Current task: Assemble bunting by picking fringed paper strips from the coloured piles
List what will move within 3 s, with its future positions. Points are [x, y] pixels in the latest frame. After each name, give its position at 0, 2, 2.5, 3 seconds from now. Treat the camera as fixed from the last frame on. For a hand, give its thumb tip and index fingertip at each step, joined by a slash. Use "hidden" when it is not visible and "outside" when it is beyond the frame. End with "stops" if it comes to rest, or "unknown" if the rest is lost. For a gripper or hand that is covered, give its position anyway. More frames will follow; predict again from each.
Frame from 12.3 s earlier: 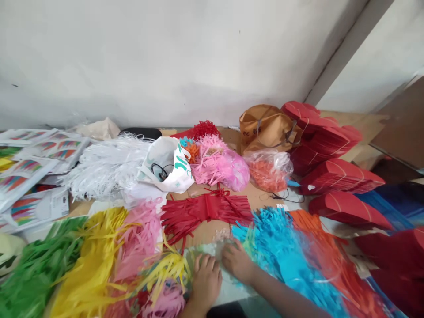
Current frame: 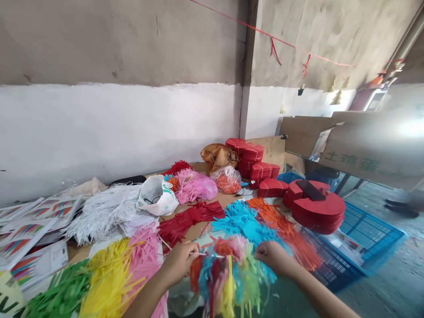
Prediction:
multicoloured bunch of fringed paper strips: [227, 274] [236, 311] [227, 296] [225, 305]
left hand: [198, 251]/[198, 260] [228, 308]/[229, 311] [217, 278]/[224, 290] unknown

